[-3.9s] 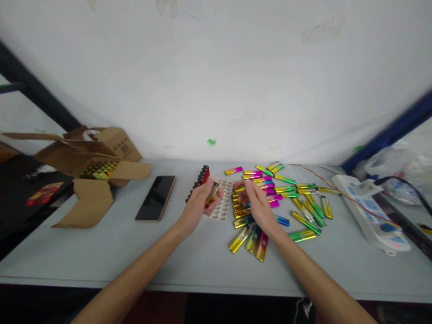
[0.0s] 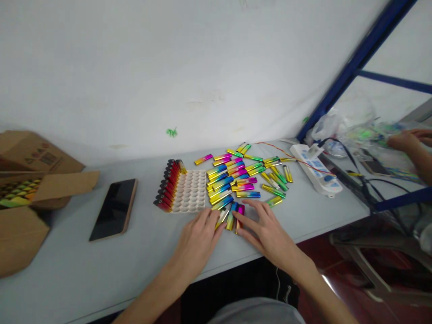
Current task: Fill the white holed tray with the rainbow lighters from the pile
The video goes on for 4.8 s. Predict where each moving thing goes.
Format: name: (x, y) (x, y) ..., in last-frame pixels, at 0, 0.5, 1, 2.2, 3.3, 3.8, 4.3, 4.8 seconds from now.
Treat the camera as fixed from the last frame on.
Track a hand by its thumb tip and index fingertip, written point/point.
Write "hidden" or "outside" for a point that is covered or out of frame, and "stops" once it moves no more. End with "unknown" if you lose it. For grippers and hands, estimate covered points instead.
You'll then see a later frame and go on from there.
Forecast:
gold lighter: (222, 219) (193, 205) (199, 184) (178, 170) stops
left hand: (222, 224)/(222, 219) (207, 204)/(207, 199) (202, 173)/(201, 191) (185, 170)/(183, 168) (168, 151)/(172, 153) (162, 159)/(172, 163) stops
right hand: (240, 230)/(231, 213) (236, 203)/(227, 191) (217, 168)/(214, 165) (197, 200)/(192, 192) (200, 189)/(197, 186) (234, 162)/(231, 162) (240, 145)/(240, 144) (245, 149)/(251, 151)

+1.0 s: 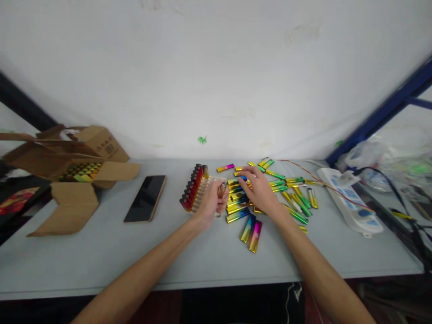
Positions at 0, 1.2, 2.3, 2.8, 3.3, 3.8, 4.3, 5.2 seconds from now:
gold lighter: (221, 190) (204, 174) stops
gold lighter: (263, 162) (263, 162) (263, 162) (263, 162) (267, 160) (270, 159) (273, 157) (183, 164)
left hand: (226, 180)/(223, 197) (210, 175)/(209, 172) (199, 155)/(200, 157) (193, 161)/(199, 166) (191, 162)/(198, 168) (191, 163)/(198, 168) (184, 161)/(193, 162) (190, 158)/(194, 165)
right hand: (240, 178)/(236, 174) (216, 205)/(212, 196) (221, 195)/(218, 191) (256, 174)/(254, 174) (264, 158)/(263, 158) (268, 163)/(274, 166) (269, 159)/(271, 161) (214, 188)/(214, 184)

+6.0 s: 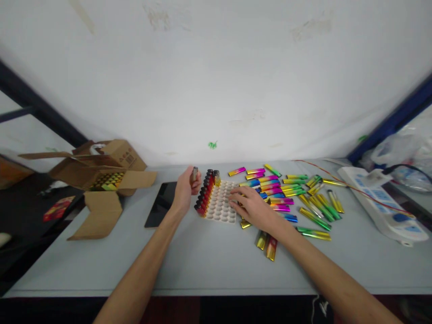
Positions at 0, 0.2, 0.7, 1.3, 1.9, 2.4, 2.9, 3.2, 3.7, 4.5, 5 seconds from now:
gold lighter: (194, 176) (195, 175) (217, 179) stops
gold lighter: (311, 207) (311, 207) (311, 207) (311, 207) (311, 207) (311, 207) (311, 207) (311, 207) (315, 203) (238, 200) (229, 200)
left hand: (196, 164)/(199, 179) (194, 162)/(198, 169) (221, 180)/(221, 176) (218, 181)/(219, 180) (224, 182)/(226, 178) (204, 171)/(210, 171) (203, 172)/(207, 172) (198, 170)/(202, 171) (196, 190)/(203, 174) (247, 205)/(246, 210) (232, 187)/(235, 205)
right hand: (230, 204)/(227, 201) (228, 208)/(225, 199) (228, 208)/(225, 201) (228, 207)/(226, 201) (228, 207)/(226, 202) (244, 186)/(240, 187) (291, 176)/(288, 177) (317, 199)/(319, 203) (309, 204)/(313, 207) (239, 199)/(246, 194) (255, 183)/(253, 183)

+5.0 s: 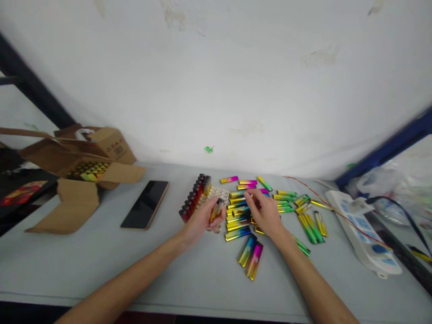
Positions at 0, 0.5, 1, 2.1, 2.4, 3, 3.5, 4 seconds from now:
gold lighter: (217, 210) (212, 205) (206, 185) (208, 185) (207, 185) (207, 190) stops
left hand: (222, 197)/(222, 216) (218, 194)/(215, 214) (212, 180)/(212, 179) (209, 189)/(207, 191) (212, 190)/(211, 187) (201, 173)/(202, 171) (195, 175)/(202, 174) (190, 180)/(192, 172)
right hand: (246, 195)/(243, 194) (239, 200)/(237, 201) (218, 220)/(215, 212) (219, 218)/(215, 212) (271, 197)/(264, 187) (270, 228)/(263, 217) (246, 224)/(245, 223) (245, 217)/(244, 215)

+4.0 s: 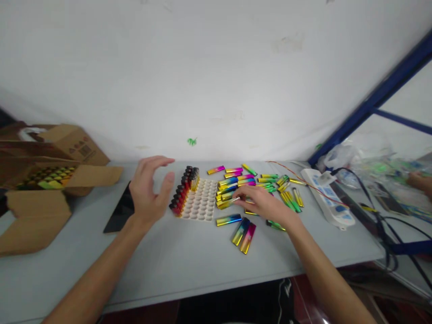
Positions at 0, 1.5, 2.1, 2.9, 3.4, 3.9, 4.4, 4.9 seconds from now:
gold lighter: (229, 202) (203, 194) (182, 181) (194, 185) stops
left hand: (175, 173)/(177, 165) (214, 190)/(204, 205) (190, 163)/(184, 176) (197, 187)/(194, 185) (197, 186)/(195, 183) (187, 171)/(190, 166) (174, 170)/(179, 170) (204, 194)/(208, 197)
right hand: (234, 202)/(233, 200) (227, 182)/(224, 188) (207, 209)/(205, 204) (208, 208)/(204, 204) (208, 206)/(204, 204) (222, 188)/(218, 186) (236, 184)/(235, 183) (234, 186)/(232, 183)

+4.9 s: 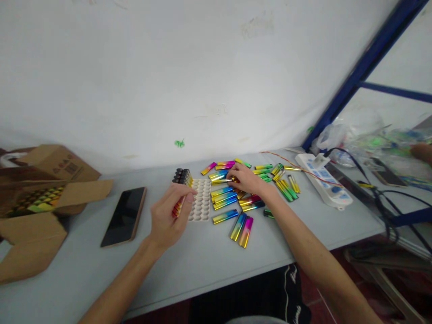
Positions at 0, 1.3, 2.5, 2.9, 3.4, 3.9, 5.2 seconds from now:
gold lighter: (223, 180) (195, 193) (157, 187) (181, 190) stops
left hand: (191, 196)/(197, 198) (204, 188)/(200, 205) (157, 170)/(167, 180) (185, 190)/(184, 184) (184, 196)/(183, 191) (185, 193)/(186, 185) (178, 178)/(179, 171)
right hand: (229, 182)/(226, 180) (216, 180)/(214, 179) (202, 207)/(200, 201) (203, 207)/(199, 201) (203, 206)/(200, 202) (203, 206)/(200, 202) (201, 209)/(198, 201)

